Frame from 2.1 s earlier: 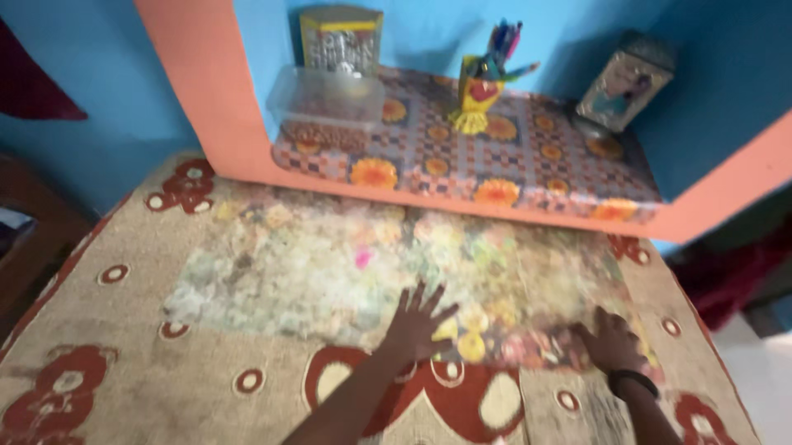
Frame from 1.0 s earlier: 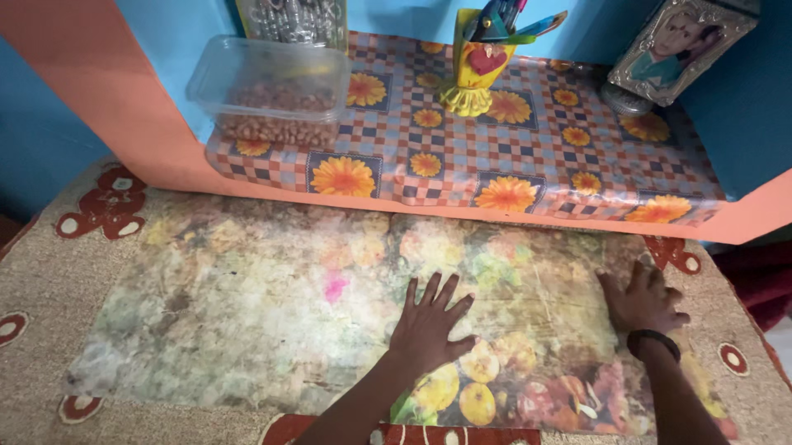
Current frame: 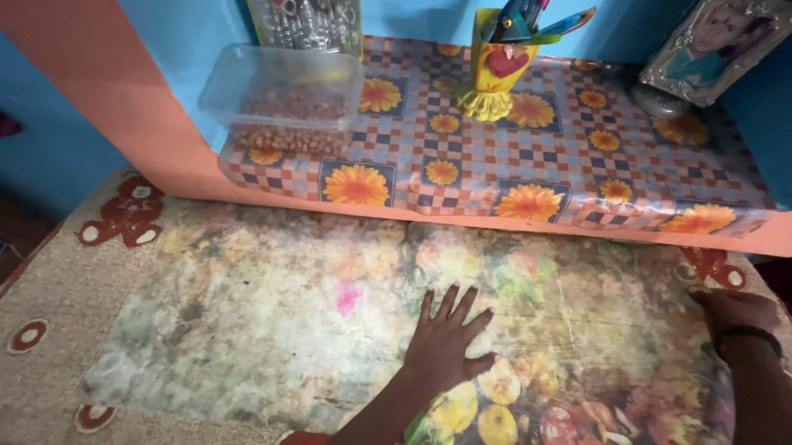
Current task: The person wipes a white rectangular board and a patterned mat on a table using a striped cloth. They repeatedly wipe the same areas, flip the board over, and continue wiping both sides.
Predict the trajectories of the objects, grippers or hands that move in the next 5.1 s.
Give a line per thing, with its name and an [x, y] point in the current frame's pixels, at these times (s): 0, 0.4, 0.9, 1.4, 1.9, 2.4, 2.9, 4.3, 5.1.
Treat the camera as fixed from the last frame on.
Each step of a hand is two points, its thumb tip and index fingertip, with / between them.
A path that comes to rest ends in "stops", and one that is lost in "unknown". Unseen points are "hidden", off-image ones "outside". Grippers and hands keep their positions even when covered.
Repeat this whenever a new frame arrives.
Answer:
left hand: [495, 361]/[488, 313] [493, 358]/[493, 306] [494, 349]/[496, 298] [486, 337]/[478, 248] [490, 288]/[476, 242] [493, 311]/[467, 262] [489, 319]/[466, 259] outside unknown
right hand: [689, 290]/[710, 300] [689, 286]/[707, 291] [644, 291]/[671, 278] [621, 276]/[663, 251] [632, 274]/[679, 258] [576, 337]/[609, 306] [560, 342]/[600, 296] outside outside

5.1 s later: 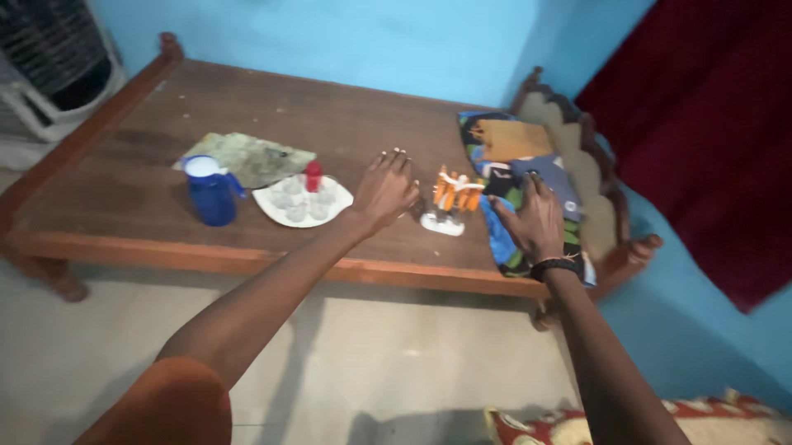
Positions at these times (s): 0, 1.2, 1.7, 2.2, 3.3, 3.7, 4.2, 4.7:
faded patterned mat with white back: [247, 158] [247, 158] [247, 158] [247, 158] [252, 181] [236, 158] [252, 115] [315, 96]
left hand: [415, 183]/[406, 163] [176, 101]/[165, 89] [150, 121]/[150, 121] [174, 171]/[162, 161] [222, 207]/[220, 190] [220, 171]/[217, 145] [217, 107]/[224, 62] [256, 85]/[260, 77]
right hand: [493, 198]/[528, 171] [293, 105]/[297, 90] [249, 132]/[252, 120] [275, 205]/[270, 194] [296, 228]/[292, 218] [290, 145]/[276, 138] [290, 60]/[278, 55] [345, 34]/[341, 29]

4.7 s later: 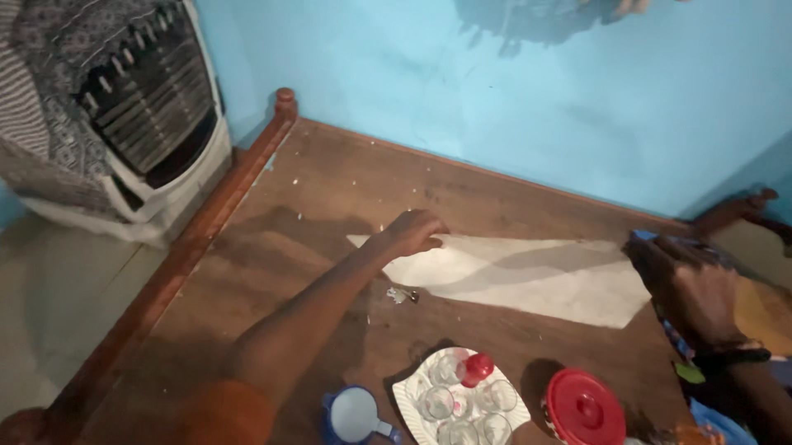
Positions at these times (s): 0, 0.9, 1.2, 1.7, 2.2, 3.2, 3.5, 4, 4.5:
faded patterned mat with white back: [520, 277] [681, 405] outside outside hidden hidden hidden hidden hidden
left hand: [440, 246]/[446, 233] [580, 310]/[605, 318] [668, 381]/[695, 406] outside outside unknown
right hand: [644, 265]/[634, 250] outside outside outside unknown

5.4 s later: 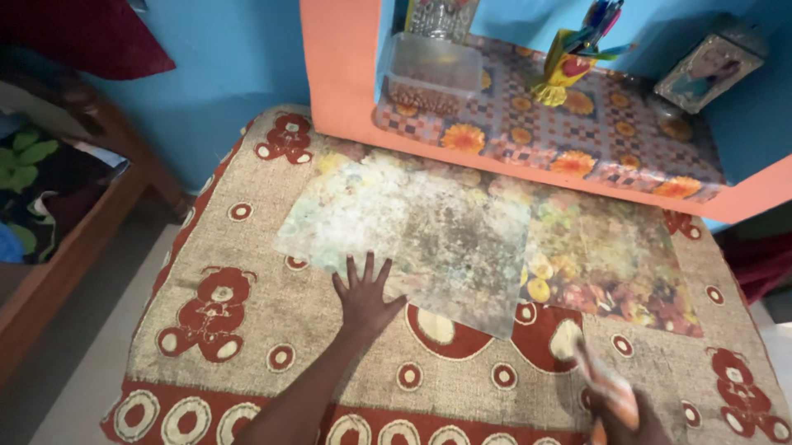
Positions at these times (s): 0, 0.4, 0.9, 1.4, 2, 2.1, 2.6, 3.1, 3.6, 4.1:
faded patterned mat with white back: [408, 241] [408, 241] [408, 241] [408, 241] [408, 241] [408, 241] [408, 241] [393, 261] [386, 284] [387, 294]
multicolored striped cloth: [609, 393] [485, 270] [477, 245] [479, 218] [478, 234] [477, 216] [472, 202] [480, 296] [476, 334] [494, 301]
left hand: [406, 303]/[387, 262] [423, 283]/[415, 243] [427, 285]/[425, 250] [429, 283]/[428, 247] [426, 284]/[427, 247] [427, 283]/[428, 246] [424, 285]/[423, 249] [425, 314]/[421, 274] [422, 340]/[417, 304] [414, 350]/[408, 305]
right hand: [592, 384]/[607, 368] [461, 297]/[483, 269] [461, 267]/[491, 239] [465, 237]/[489, 214] [461, 254]/[479, 233] [463, 237]/[481, 216] [458, 226]/[478, 201] [459, 308]/[486, 283] [454, 337]/[466, 303] [472, 295]/[483, 267]

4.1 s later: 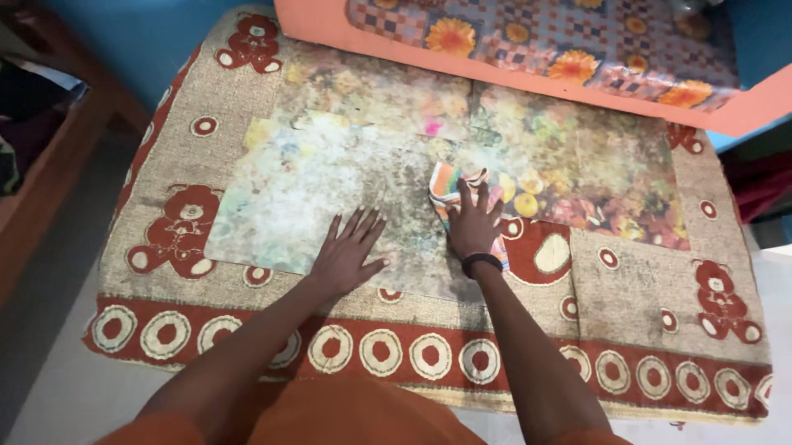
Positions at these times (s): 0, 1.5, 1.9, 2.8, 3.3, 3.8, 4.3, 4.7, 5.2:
multicolored striped cloth: [464, 204] [455, 241] [457, 188] [444, 244] [456, 157] [457, 222] [477, 184] [478, 175] [445, 255]
left hand: [388, 262]/[382, 219] [376, 268]/[374, 222] stops
right hand: [450, 210]/[463, 181] [430, 253]/[447, 220] [434, 198]/[449, 170] [420, 258]/[437, 226] [438, 169]/[451, 140] [431, 241]/[452, 207] [454, 200]/[475, 171] [452, 188]/[475, 160] [423, 277]/[434, 240]

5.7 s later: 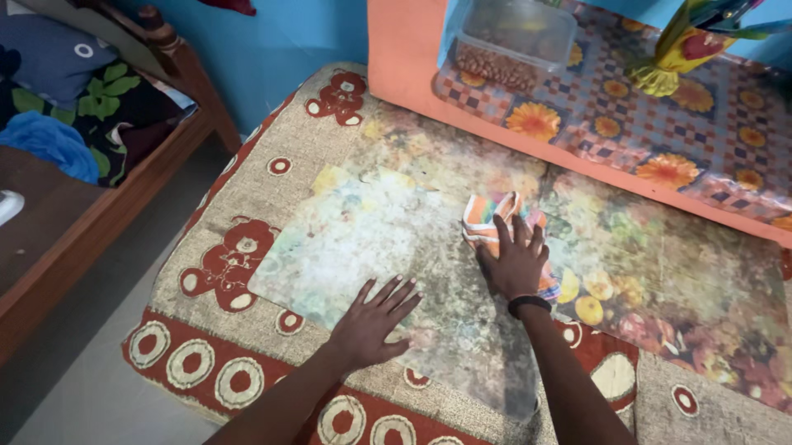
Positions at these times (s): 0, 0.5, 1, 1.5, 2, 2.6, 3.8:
multicolored striped cloth: [505, 235] [471, 308] [476, 284] [488, 238] [451, 355] [475, 233] [458, 209]
left hand: [410, 344]/[417, 293] [411, 344]/[416, 294] [409, 343]/[416, 293] [408, 340]/[416, 290] [408, 345]/[413, 297] [405, 335]/[414, 291] [388, 325]/[393, 280]
right hand: [478, 246]/[498, 216] [437, 325]/[460, 293] [442, 297]/[466, 273] [456, 248]/[481, 221] [417, 375]/[443, 337] [446, 251]/[468, 224] [438, 228]/[464, 197]

